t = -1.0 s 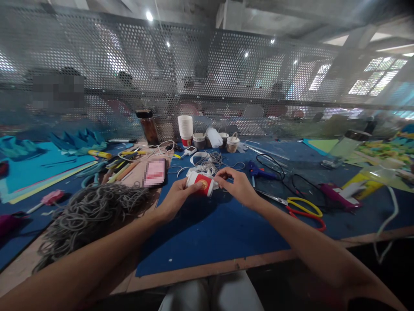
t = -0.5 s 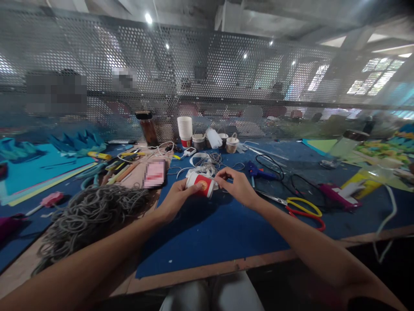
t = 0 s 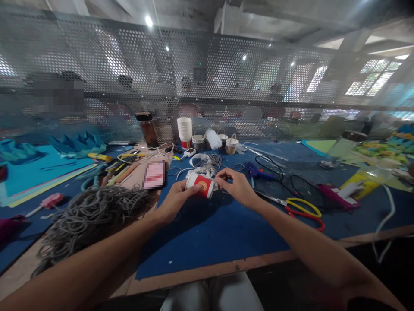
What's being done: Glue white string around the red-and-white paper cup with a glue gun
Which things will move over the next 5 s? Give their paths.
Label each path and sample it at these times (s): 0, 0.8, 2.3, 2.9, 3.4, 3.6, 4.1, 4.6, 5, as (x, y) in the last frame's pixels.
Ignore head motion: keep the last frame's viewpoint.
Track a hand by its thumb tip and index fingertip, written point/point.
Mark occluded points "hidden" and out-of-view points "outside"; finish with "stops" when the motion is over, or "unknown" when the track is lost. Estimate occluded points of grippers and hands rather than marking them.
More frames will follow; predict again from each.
red-and-white paper cup: (201, 184) (200, 185) (201, 185) (200, 183) (198, 176) (195, 175) stops
blue hot glue gun: (256, 171) (256, 171) (256, 171) (256, 171) (256, 171) (256, 171) (255, 172) (248, 155) (239, 159)
left hand: (202, 185)/(203, 186) (201, 186)/(203, 186) (202, 186)/(205, 186) (201, 184)/(203, 184) (196, 177)/(198, 174) (194, 175)/(196, 173) (192, 173)/(195, 170) stops
right hand: (217, 179)/(217, 180) (217, 179)/(217, 181) (216, 180)/(218, 181) (217, 181)/(215, 179) (225, 175)/(219, 167) (253, 167)/(250, 162) (264, 176)/(261, 170) (248, 162)/(246, 149) (235, 164)/(233, 163)

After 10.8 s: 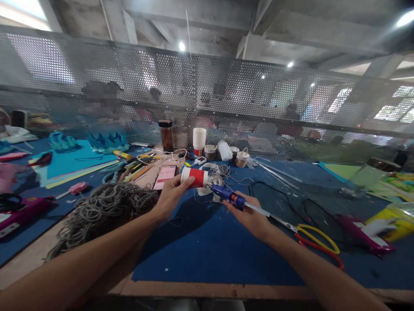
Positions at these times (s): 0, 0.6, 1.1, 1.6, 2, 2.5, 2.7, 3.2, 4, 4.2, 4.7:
blue hot glue gun: (229, 195) (231, 193) (232, 193) (232, 193) (232, 192) (233, 191) (233, 191) (233, 190) (253, 172) (263, 172) (261, 184)
right hand: (226, 203)/(230, 205) (228, 201)/(231, 202) (228, 200)/(231, 202) (228, 200)/(231, 202) (228, 200)/(231, 202) (229, 198)/(232, 201) (229, 198)/(233, 202) (229, 197)/(235, 203) (249, 180)/(250, 174) (266, 179)/(266, 170) (267, 192)/(266, 183)

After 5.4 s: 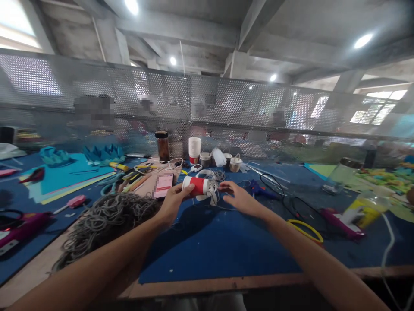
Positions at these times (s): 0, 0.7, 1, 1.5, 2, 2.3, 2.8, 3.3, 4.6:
red-and-white paper cup: (196, 186) (200, 192) (202, 195) (203, 197) stops
left hand: (194, 185)/(198, 185) (200, 190)/(203, 191) (203, 193)/(205, 195) (204, 196)/(206, 198) (205, 196)/(206, 198) stops
right hand: (225, 197)/(221, 186) (217, 199)/(217, 200) (217, 197)/(217, 198) (217, 196)/(217, 197) (218, 195)/(218, 197) stops

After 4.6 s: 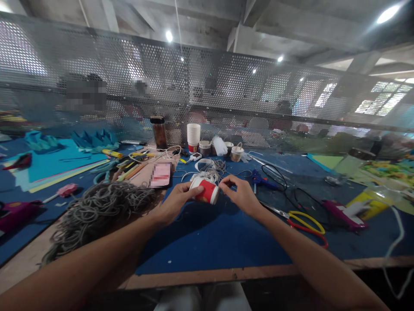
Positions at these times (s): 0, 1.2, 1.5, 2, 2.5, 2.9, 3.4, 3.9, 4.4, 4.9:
red-and-white paper cup: (204, 190) (205, 187) (205, 194) (200, 183) (197, 181) (194, 183) (194, 183) (192, 179) stops
blue hot glue gun: (260, 179) (260, 179) (260, 179) (260, 179) (260, 179) (262, 180) (260, 167) (240, 173) (230, 187) (231, 185)
left hand: (204, 188)/(205, 192) (203, 186)/(204, 190) (203, 186)/(209, 186) (200, 183)/(202, 181) (197, 179)/(199, 178) (195, 181)/(198, 179) (194, 182)/(197, 179) stops
right hand: (221, 185)/(220, 187) (221, 187)/(220, 184) (223, 188)/(220, 186) (223, 192)/(218, 190) (266, 179)/(266, 176) (268, 183)/(265, 178) (252, 172)/(249, 163) (230, 182)/(226, 180) (225, 198)/(227, 199) (226, 195)/(228, 199)

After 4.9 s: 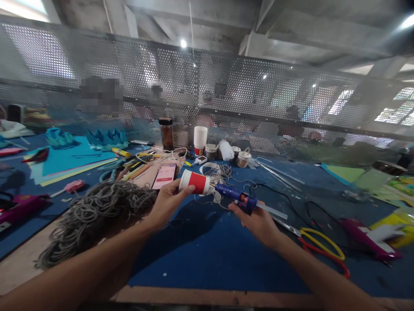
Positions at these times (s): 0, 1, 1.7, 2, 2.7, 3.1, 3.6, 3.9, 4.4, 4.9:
blue hot glue gun: (237, 197) (237, 197) (237, 198) (236, 199) (234, 202) (233, 202) (250, 180) (269, 170) (264, 184) (264, 186)
right hand: (230, 204)/(232, 209) (231, 204)/(236, 212) (230, 205)/(233, 208) (230, 207)/(234, 208) (229, 210)/(234, 210) (228, 210)/(234, 213) (249, 188)/(239, 188) (267, 179)/(270, 169) (268, 192)/(270, 185) (244, 190)/(241, 182)

